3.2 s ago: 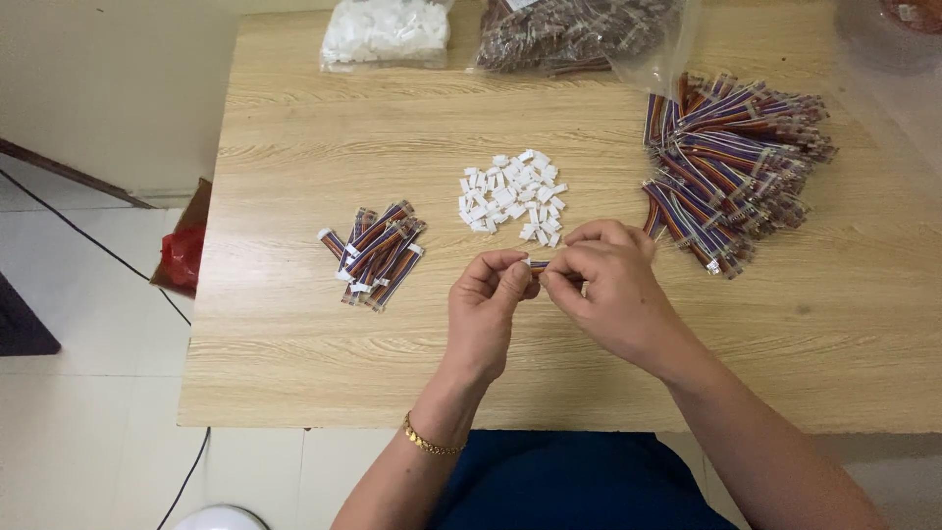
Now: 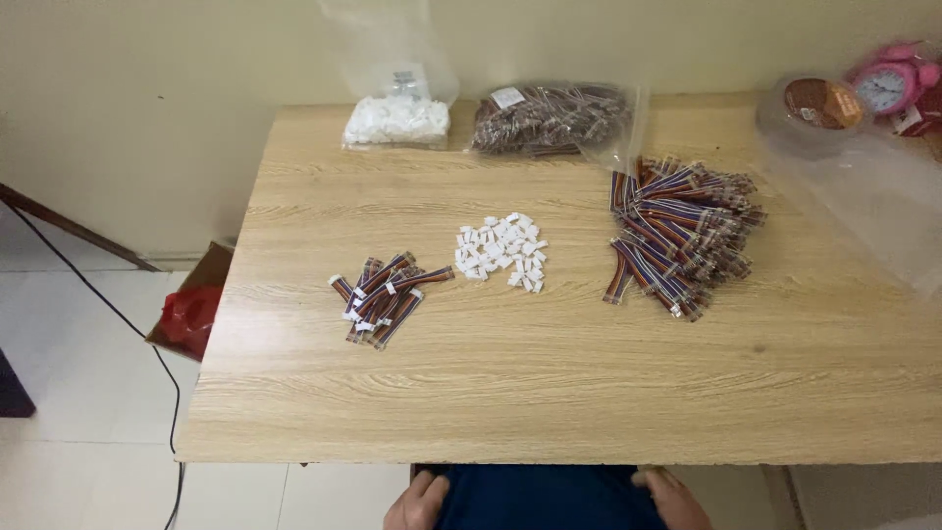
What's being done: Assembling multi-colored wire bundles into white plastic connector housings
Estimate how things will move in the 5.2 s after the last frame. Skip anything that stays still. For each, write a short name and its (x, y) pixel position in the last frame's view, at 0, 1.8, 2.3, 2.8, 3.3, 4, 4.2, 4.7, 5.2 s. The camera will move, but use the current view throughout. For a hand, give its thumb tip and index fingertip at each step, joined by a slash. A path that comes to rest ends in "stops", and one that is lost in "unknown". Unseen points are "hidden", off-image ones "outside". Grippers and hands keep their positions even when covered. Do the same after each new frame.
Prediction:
multi-colored ribbon wire with white connector: (421, 278) (421, 278) (421, 278) (425, 282) (375, 297) (359, 297) stops
left hand: (444, 498)/(443, 495) (325, 494)/(343, 508) (428, 301)/(429, 286) (408, 288)/(407, 281) (373, 309)/(369, 304) (391, 344)/(380, 304) (418, 363)/(404, 337) (481, 375)/(481, 348) (539, 355)/(536, 324)
right hand: (639, 510)/(630, 483) (652, 502)/(646, 508) (610, 484)/(599, 466) (594, 483)/(591, 476) (675, 334)/(674, 323) (645, 286)/(660, 280) (638, 290)/(664, 282) (662, 285)/(669, 285) (673, 282)/(680, 279)

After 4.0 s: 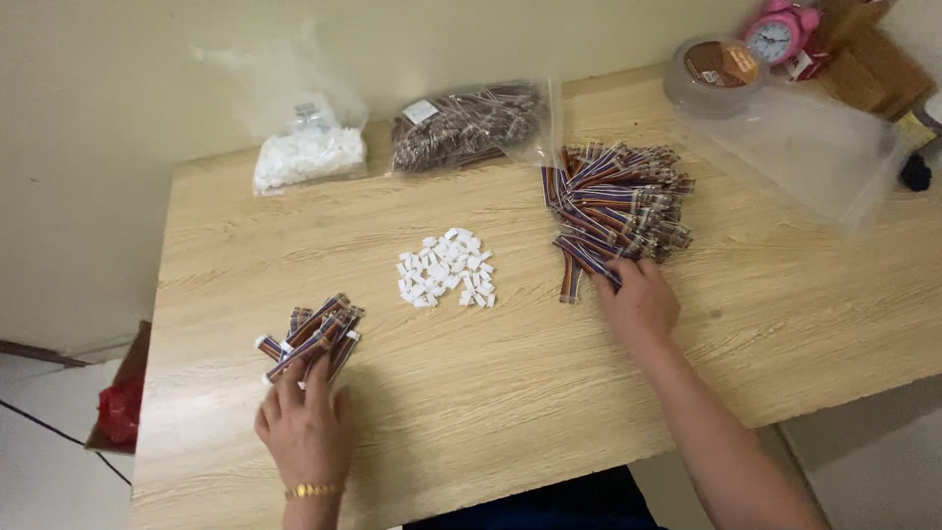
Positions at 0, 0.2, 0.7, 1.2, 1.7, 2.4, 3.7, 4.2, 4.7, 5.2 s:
multi-colored ribbon wire bundle: hidden hidden (591, 262) (588, 259) (523, 332) (491, 313) (509, 327) stops
left hand: (345, 398)/(324, 359) (378, 413)/(357, 388) (445, 413)/(438, 384) (498, 380)/(488, 348) (516, 343)/(501, 307) (487, 325)/(495, 328) (507, 341)/(514, 341) (510, 343)/(516, 342) (502, 343)/(511, 345) (485, 345)/(492, 351)
right hand: (595, 275)/(608, 266) (589, 280)/(613, 267) (610, 272)/(617, 270) (619, 268)/(626, 263) (550, 314)/(545, 305) (539, 313)/(538, 307) (519, 302)/(517, 301) (523, 307)/(520, 300) (525, 305)/(527, 297) (538, 305)/(541, 294)

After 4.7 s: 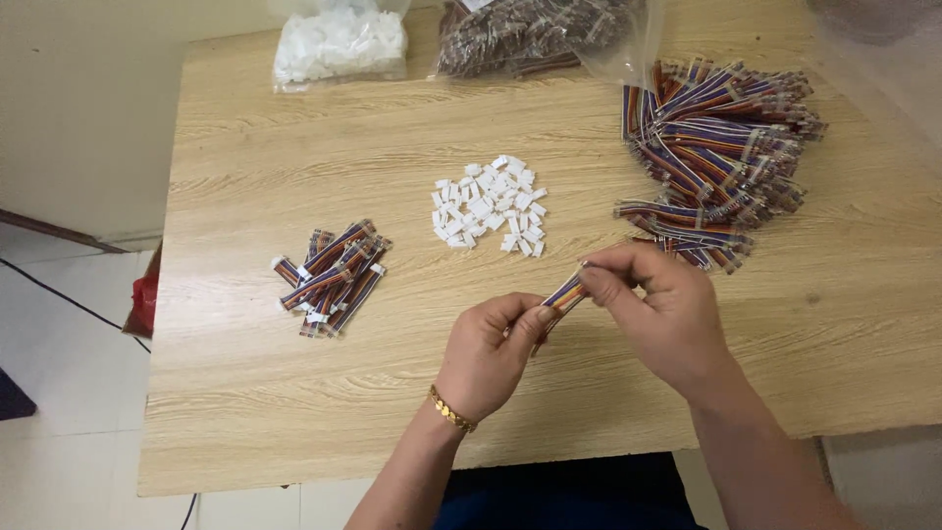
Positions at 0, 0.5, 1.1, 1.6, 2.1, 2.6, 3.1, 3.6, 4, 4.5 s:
multi-colored ribbon wire bundle: (562, 297) (564, 295) (544, 317) (546, 324) (569, 302) (572, 294) (587, 302) (583, 291) (562, 307) (554, 317)
white plastic connector housing: hidden hidden hidden hidden hidden hidden hidden (518, 269) (510, 295) (514, 307)
left hand: (546, 311)/(556, 315) (526, 311)/(532, 317) (528, 322)/(527, 321) (531, 326)/(532, 327) (521, 256)/(505, 239) (515, 252)/(504, 238) (551, 267)/(544, 256) (526, 270)/(518, 258) (500, 294)/(508, 279) (514, 317)/(515, 293)
right hand: (584, 273)/(587, 263) (598, 273)/(603, 259) (545, 313)/(547, 320) (551, 318)/(556, 329) (564, 301)/(559, 307) (567, 297)/(564, 306) (576, 303)/(573, 308) (570, 284)/(566, 297) (547, 301)/(546, 315) (540, 313)/(539, 327)

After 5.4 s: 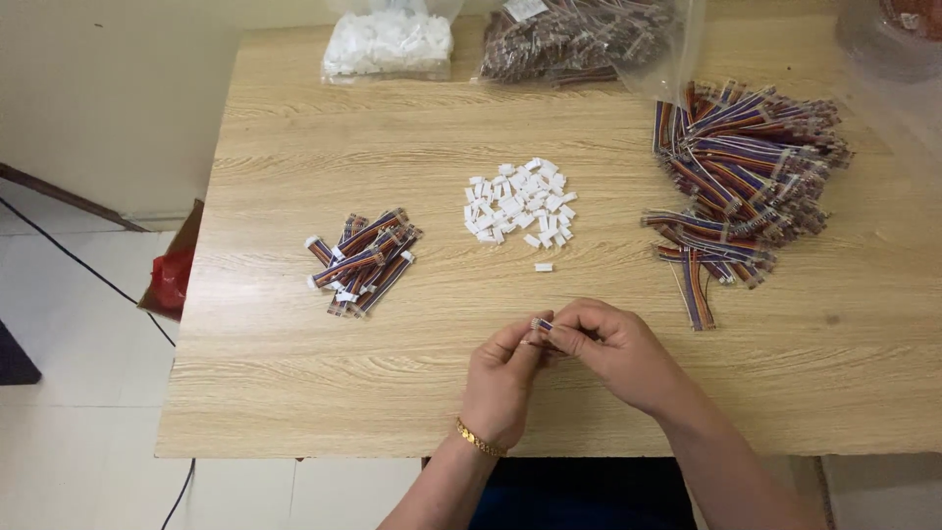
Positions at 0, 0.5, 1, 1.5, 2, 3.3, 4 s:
white plastic connector housing: (536, 324) (518, 315) (530, 323) (533, 327) (532, 324) (535, 319) (536, 316)
left hand: (543, 333)/(548, 320) (515, 319)/(518, 299) (520, 320)/(531, 302) (523, 322)/(536, 306) (525, 321)/(532, 304) (526, 319)/(535, 300) (527, 314)/(536, 297)
right hand: (550, 332)/(539, 344) (558, 335)/(557, 346) (556, 333)/(558, 344) (556, 332)/(559, 345) (557, 329)/(564, 338) (563, 321)/(570, 335) (568, 317)/(570, 333)

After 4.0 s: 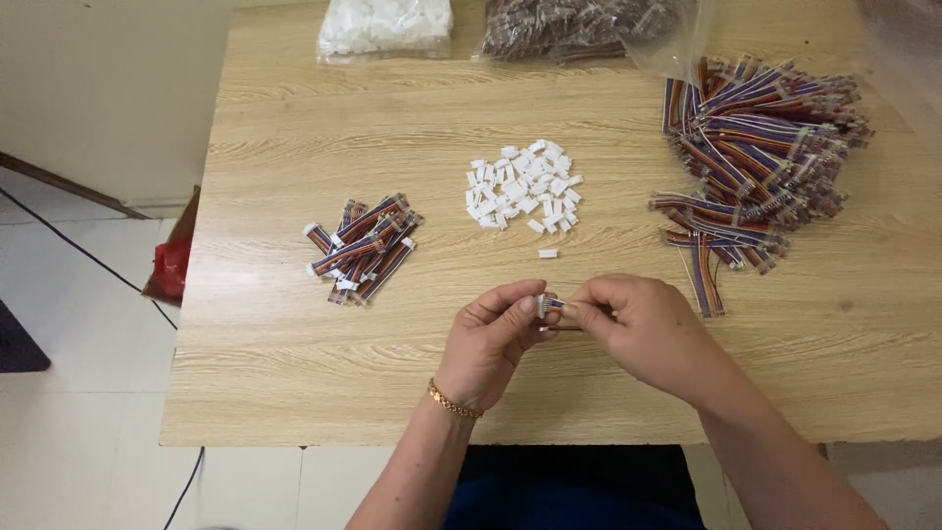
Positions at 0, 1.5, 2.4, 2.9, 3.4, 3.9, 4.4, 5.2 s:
multi-colored ribbon wire bundle: (580, 312) (585, 310) (583, 289) stops
white plastic connector housing: (540, 305) (551, 299) (548, 278) (549, 281) stops
left hand: (531, 303)/(541, 285) (545, 301)/(549, 287) (546, 285)/(545, 269) (549, 287)/(548, 275) stops
right hand: (573, 306)/(575, 323) (580, 305)/(586, 317) (579, 290)/(581, 296) (586, 289)/(589, 301) (579, 285)/(587, 301) (581, 291)/(587, 304) (578, 283)/(579, 295) (575, 287)/(583, 303)

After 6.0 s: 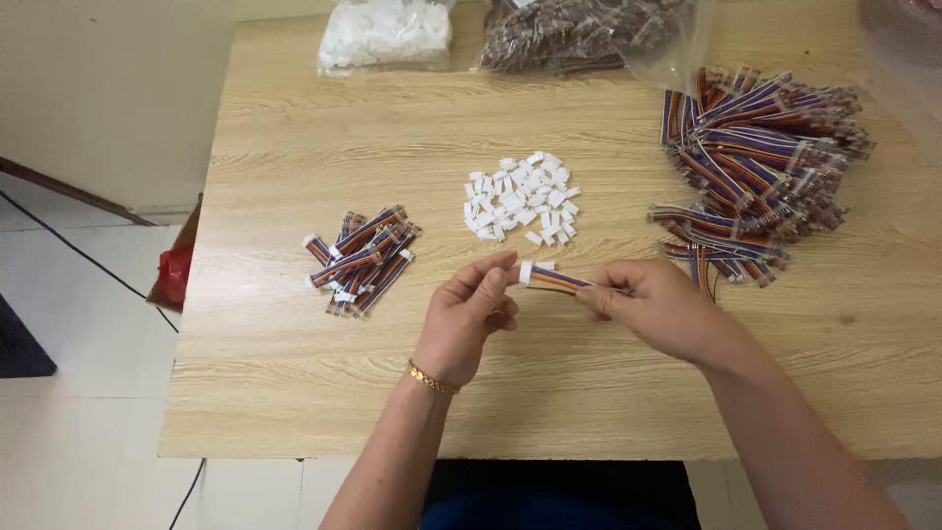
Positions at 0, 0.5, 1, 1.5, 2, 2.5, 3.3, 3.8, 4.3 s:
multi-colored ribbon wire bundle: (570, 284) (568, 289) (561, 291) (561, 294) (563, 296) (564, 299) stops
white plastic connector housing: (525, 272) (520, 275) (514, 275) (516, 280) (527, 282) (528, 289) (530, 299) stops
left hand: (503, 269)/(511, 259) (538, 291)/(537, 301) (553, 291)/(550, 307) (529, 299)/(529, 305) (545, 303)/(543, 305) (531, 305)/(539, 308) (529, 291)/(532, 280) (522, 291)/(532, 284) (524, 295)/(536, 288)
right hand: (587, 294)/(588, 312) (590, 305)/(589, 313) (580, 301)/(583, 308) (581, 313)/(584, 324) (554, 306)/(553, 303) (557, 305)/(557, 313) (549, 318)/(551, 327) (549, 328)/(552, 343) (560, 316)/(566, 323)

